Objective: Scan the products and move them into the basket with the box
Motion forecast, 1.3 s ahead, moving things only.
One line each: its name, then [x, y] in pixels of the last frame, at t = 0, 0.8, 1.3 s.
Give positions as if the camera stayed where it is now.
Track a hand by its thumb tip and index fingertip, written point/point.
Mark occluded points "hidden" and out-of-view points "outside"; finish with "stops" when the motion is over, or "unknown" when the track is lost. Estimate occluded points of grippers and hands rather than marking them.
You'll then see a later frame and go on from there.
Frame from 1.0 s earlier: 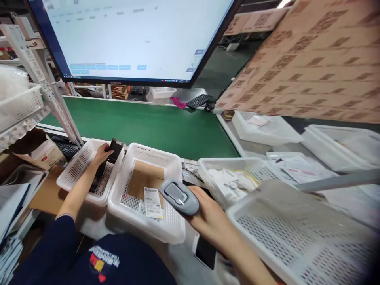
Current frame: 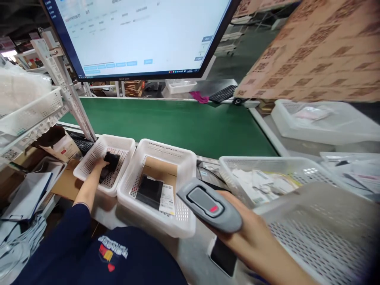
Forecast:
gray barcode scanner: [209, 205] [227, 208] [213, 214]
black product packet: [111, 162] [160, 176] [160, 176]
left hand: [110, 163]/[107, 160] [129, 160]/[127, 156] [112, 155]/[106, 159]
right hand: [204, 209]/[197, 197] [216, 215]/[214, 201] [208, 221]/[203, 206]

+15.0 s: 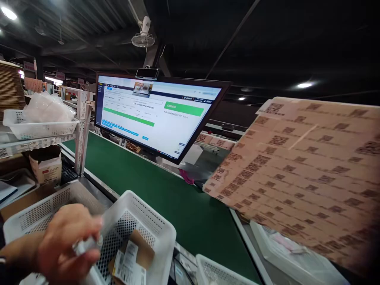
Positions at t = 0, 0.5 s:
left hand: [89, 246]/[97, 220] outside

